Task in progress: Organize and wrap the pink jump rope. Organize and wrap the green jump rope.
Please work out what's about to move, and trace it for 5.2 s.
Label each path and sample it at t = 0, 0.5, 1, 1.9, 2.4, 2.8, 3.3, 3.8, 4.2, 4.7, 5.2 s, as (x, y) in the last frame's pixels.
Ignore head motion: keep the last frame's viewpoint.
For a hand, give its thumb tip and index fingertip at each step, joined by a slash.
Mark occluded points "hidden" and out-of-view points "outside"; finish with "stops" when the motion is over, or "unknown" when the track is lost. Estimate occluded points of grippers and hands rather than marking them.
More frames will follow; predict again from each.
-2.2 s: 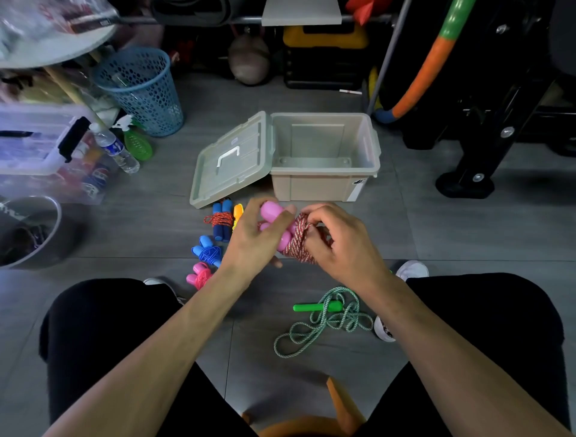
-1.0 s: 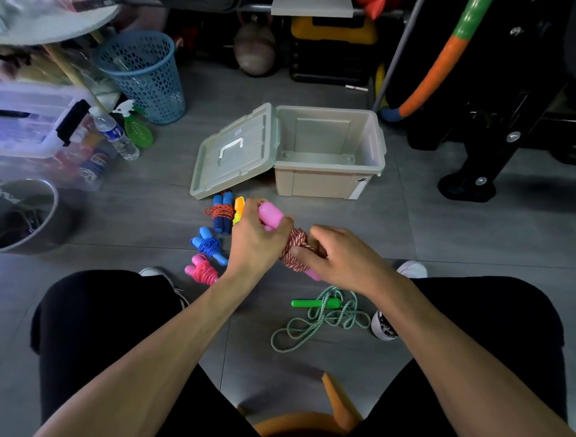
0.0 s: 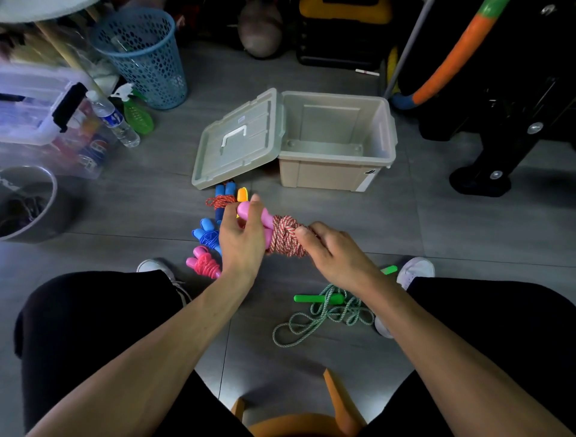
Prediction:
light pink jump rope with striped cord: (284, 235) (283, 243) (290, 228) (267, 204) stops
green jump rope: (328, 308) (328, 308) (328, 308) (328, 308) (327, 301) (326, 300) (310, 272) (323, 214) (314, 210) (320, 225) (304, 230)
left hand: (255, 197)/(260, 208) (263, 206)/(262, 217) (239, 221)/(240, 229) (253, 261)/(255, 264) (298, 293)/(298, 291) (304, 288)/(305, 285) (279, 251)/(282, 241) (282, 231)/(277, 235) (263, 222)/(288, 218) (313, 235)/(319, 226) (259, 234)/(266, 232)
right hand: (298, 228)/(306, 246) (286, 237)/(292, 241) (285, 233)/(297, 243) (300, 250)/(297, 248) (359, 302)/(350, 299) (355, 295)/(351, 292) (296, 265)/(304, 261) (327, 219)/(351, 235) (341, 223)/(342, 235) (341, 235)/(332, 248) (356, 232)/(358, 248)

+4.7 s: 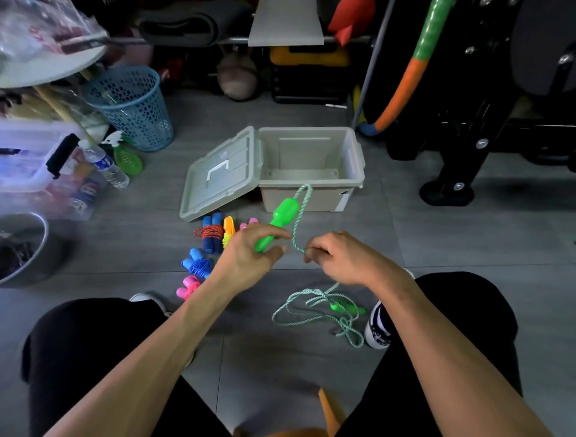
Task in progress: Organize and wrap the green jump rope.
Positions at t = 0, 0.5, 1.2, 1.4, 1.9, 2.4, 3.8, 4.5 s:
green jump rope: (296, 241) (282, 248) (284, 250) (297, 264) (285, 250) (298, 253) (289, 258) (293, 268)
left hand: (286, 249)/(291, 240) (241, 254)/(248, 252) (241, 258)/(241, 258) (292, 270)/(289, 254) (247, 261)/(252, 259) (297, 258)/(298, 252) (278, 249)/(277, 249) (283, 254)/(282, 252)
right hand: (312, 247)/(305, 259) (323, 242)/(326, 256) (322, 243)/(323, 258) (314, 250)/(318, 264) (322, 240)/(326, 256) (301, 250)/(309, 264) (307, 254)/(312, 265) (313, 252)/(319, 267)

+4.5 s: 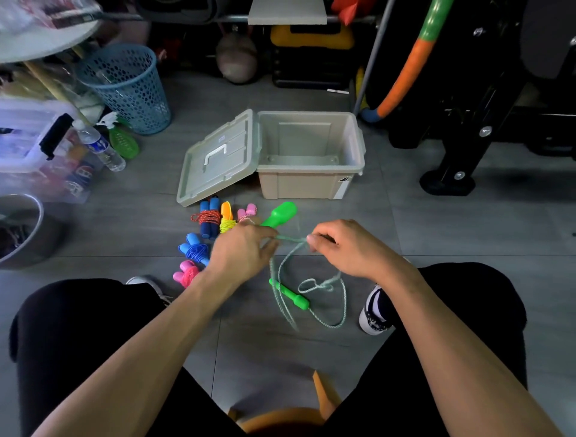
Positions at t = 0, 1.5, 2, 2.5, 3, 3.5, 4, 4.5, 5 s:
green jump rope: (288, 252) (280, 260) (278, 258) (287, 253) (288, 249) (291, 246) (292, 241) (295, 242) (286, 242)
left hand: (278, 238)/(277, 236) (271, 260)/(267, 246) (250, 254)/(249, 253) (280, 248)/(277, 255) (280, 250)/(272, 256) (296, 255)/(293, 246) (295, 253)/(291, 246) (300, 255)/(296, 250) (290, 256)/(286, 240)

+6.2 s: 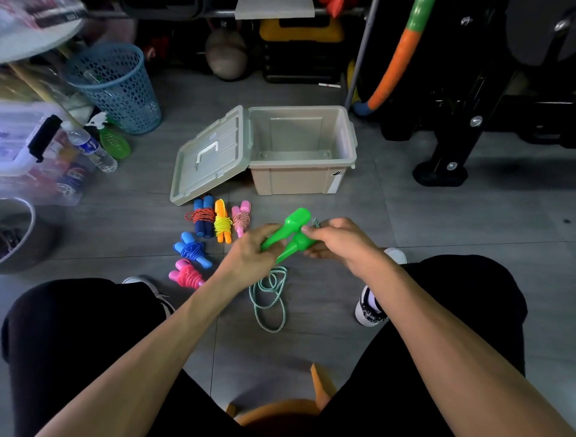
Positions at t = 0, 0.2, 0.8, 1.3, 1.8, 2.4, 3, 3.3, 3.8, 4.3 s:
green jump rope: (290, 239) (289, 236) (285, 246) (285, 244) (269, 230) (248, 203) (236, 207) (231, 203) (301, 261) (301, 279)
left hand: (283, 241)/(289, 234) (282, 235)/(289, 225) (284, 239)/(292, 234) (265, 253)/(261, 232) (269, 252)/(260, 257) (257, 223)/(249, 233) (246, 195)/(247, 210) (240, 192)/(243, 220) (287, 231)/(279, 247) (286, 284)/(281, 274)
right hand: (301, 231)/(306, 238) (303, 221)/(308, 232) (298, 198)/(296, 228) (299, 208)/(299, 233) (295, 194)/(309, 223) (291, 213)/(295, 226) (271, 261)/(275, 266) (271, 275)/(277, 279) (302, 234)/(307, 242) (293, 250)/(299, 252)

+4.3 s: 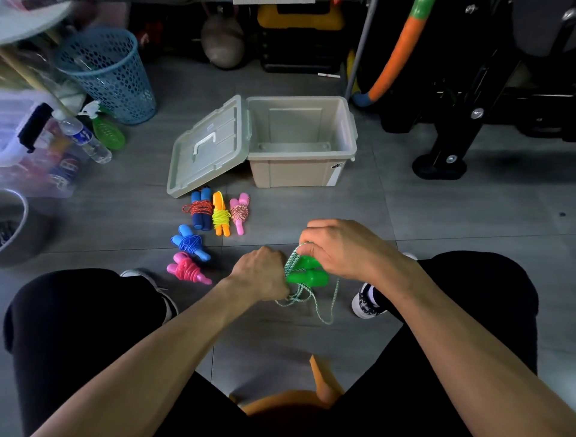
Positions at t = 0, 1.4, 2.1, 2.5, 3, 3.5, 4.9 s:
green jump rope: (302, 273) (255, 203) (315, 268) (315, 285) (306, 273) (266, 231) (271, 236)
left hand: (287, 278)/(281, 268) (271, 223)/(258, 227) (307, 253)/(291, 269) (312, 291)/(296, 264) (302, 285)/(302, 252) (266, 246)/(247, 214) (279, 249)/(259, 231)
right hand: (295, 244)/(301, 246) (320, 243)/(327, 256) (310, 232)/(313, 237) (306, 242)/(311, 242) (316, 235)/(319, 236) (306, 261)/(320, 269) (300, 257)/(309, 260)

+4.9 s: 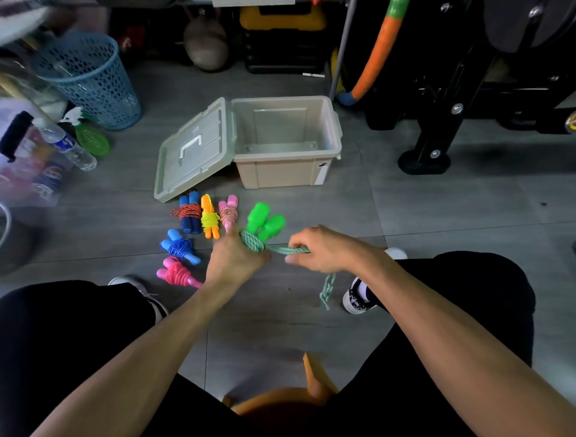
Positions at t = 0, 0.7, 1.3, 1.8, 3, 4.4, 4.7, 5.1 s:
green jump rope: (256, 236) (266, 234) (282, 251) (270, 244) (282, 277) (282, 262) (269, 264) (264, 231)
left hand: (265, 249)/(245, 232) (280, 249)/(263, 215) (271, 265)/(275, 230) (279, 259)/(273, 231) (273, 288)/(274, 256) (275, 281)/(273, 256) (268, 286)/(275, 290) (255, 253)/(244, 244)
right hand: (285, 256)/(295, 258) (308, 226)/(311, 241) (294, 247)/(310, 253) (318, 227)/(325, 239) (298, 231)/(311, 239) (271, 240)/(282, 243) (261, 241)/(270, 242) (269, 246)/(288, 254)

